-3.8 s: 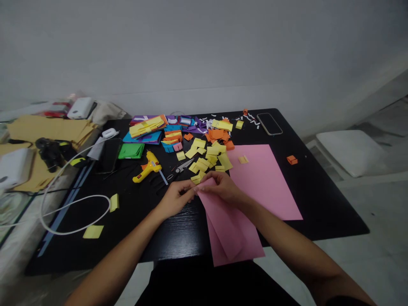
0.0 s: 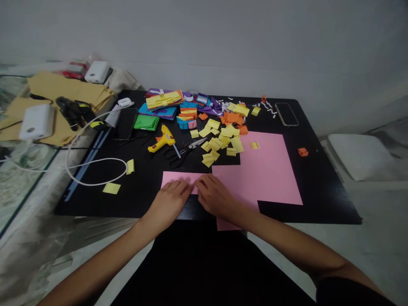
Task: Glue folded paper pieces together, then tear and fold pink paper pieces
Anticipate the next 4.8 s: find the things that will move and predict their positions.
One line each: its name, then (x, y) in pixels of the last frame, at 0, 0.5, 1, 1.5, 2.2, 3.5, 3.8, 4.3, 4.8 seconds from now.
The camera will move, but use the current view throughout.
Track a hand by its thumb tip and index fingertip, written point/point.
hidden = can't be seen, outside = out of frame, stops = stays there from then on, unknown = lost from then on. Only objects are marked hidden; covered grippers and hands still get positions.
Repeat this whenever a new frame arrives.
left hand: (184, 193)/(193, 186) (186, 193)/(197, 184) (190, 187)/(183, 172) (174, 185)/(166, 170) (174, 184)/(167, 170) (171, 184)/(170, 173) (161, 180)/(161, 176) (198, 175)/(196, 171) (200, 179)/(200, 180)
right hand: (200, 192)/(197, 189) (212, 188)/(211, 176) (212, 188)/(211, 177) (194, 185)/(190, 178) (219, 183)/(213, 176) (219, 183)/(216, 177) (221, 183)/(218, 178) (221, 183)/(217, 178) (212, 180)/(207, 176)

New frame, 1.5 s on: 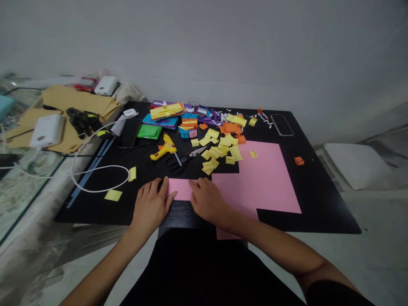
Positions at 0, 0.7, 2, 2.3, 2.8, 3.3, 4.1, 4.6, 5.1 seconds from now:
pink paper strip: (198, 190) (202, 191) (203, 191) (203, 192) (206, 191) (207, 197) (207, 197) (209, 201) (209, 195)
left hand: (174, 192)/(167, 178) (174, 192)/(168, 178) (172, 191)/(171, 181) (162, 187)/(163, 184) (198, 183)/(197, 179) (200, 186)/(200, 188) (196, 187)/(196, 192) (207, 190)/(207, 193) (174, 188)/(173, 194)
right hand: (195, 193)/(190, 186) (218, 191)/(213, 184) (219, 191)/(216, 185) (221, 191)/(217, 186) (221, 190)/(217, 185) (212, 188)/(207, 184) (224, 186)/(223, 188) (213, 190)/(212, 194) (223, 186)/(223, 190)

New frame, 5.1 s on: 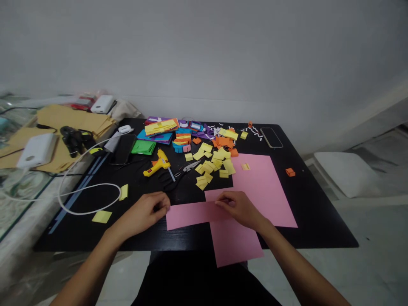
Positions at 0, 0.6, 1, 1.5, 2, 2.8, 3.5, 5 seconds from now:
pink paper strip: (203, 212) (192, 214) (196, 238) (202, 233) (212, 237) (210, 237) (207, 243) (198, 232)
left hand: (167, 206)/(165, 212) (169, 212)/(172, 216) (202, 215)/(201, 199) (203, 204)/(202, 192) (202, 195)/(203, 193) (210, 194)/(208, 198) (206, 191)/(204, 195) (186, 184)/(185, 195)
right hand: (217, 201)/(217, 206) (215, 204)/(216, 198) (213, 200)/(213, 195) (218, 188)/(219, 193) (214, 191)/(215, 191) (208, 194)/(208, 195) (209, 192)/(208, 193) (209, 204)/(207, 206)

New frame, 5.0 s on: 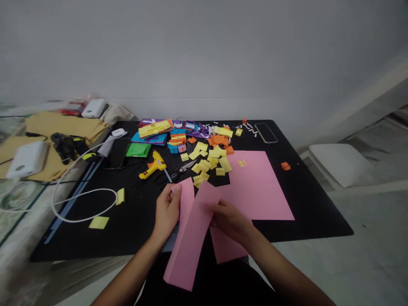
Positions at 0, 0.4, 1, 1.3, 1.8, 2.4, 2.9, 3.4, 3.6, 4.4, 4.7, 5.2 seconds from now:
pink paper strip: (196, 231) (205, 217) (204, 217) (211, 206) (214, 202) (224, 198) (197, 190) (197, 205) (199, 209) (187, 209) (186, 209) (184, 211)
pink paper strip: (182, 217) (183, 219) (181, 206) (185, 205) (175, 191) (205, 206) (221, 201) stops
left hand: (182, 184)/(182, 195) (186, 194)/(191, 200) (181, 189)/(185, 192) (182, 193)/(179, 205) (170, 190)/(169, 198) (204, 190)/(205, 190) (202, 174)/(196, 178) (199, 174)/(203, 179) (203, 178)/(201, 180) (205, 181)/(199, 186) stops
right hand: (206, 203)/(205, 205) (206, 201)/(215, 212) (202, 213)/(204, 214) (200, 211)/(210, 221) (208, 205)/(214, 219) (219, 207)/(220, 214) (207, 172)/(209, 174) (203, 176)/(205, 177) (201, 178)/(204, 179) (203, 177)/(204, 181) (202, 178)/(203, 182) (202, 182)/(202, 179)

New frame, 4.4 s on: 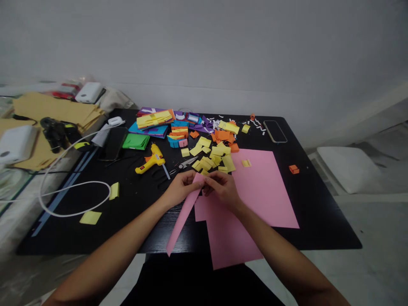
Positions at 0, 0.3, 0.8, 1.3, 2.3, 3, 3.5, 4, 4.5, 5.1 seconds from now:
pink paper strip: (185, 211) (183, 211) (181, 213) (179, 213) (175, 214) (175, 214) (178, 215) (184, 210) (196, 185) (208, 202)
right hand: (204, 177)/(205, 181) (204, 178)/(203, 181) (202, 182)/(203, 179) (202, 184)/(203, 180) (201, 186)/(203, 184) (201, 188)/(203, 183) (202, 183)/(205, 186) (206, 180)/(209, 183) (218, 165)/(220, 169) (205, 183)/(203, 184)

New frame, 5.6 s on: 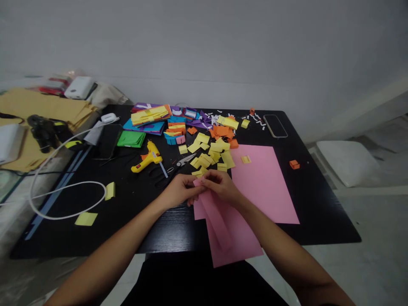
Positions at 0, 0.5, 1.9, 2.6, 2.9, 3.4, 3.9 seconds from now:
left hand: (208, 187)/(200, 194) (208, 187)/(199, 192) (201, 184)/(203, 179) stops

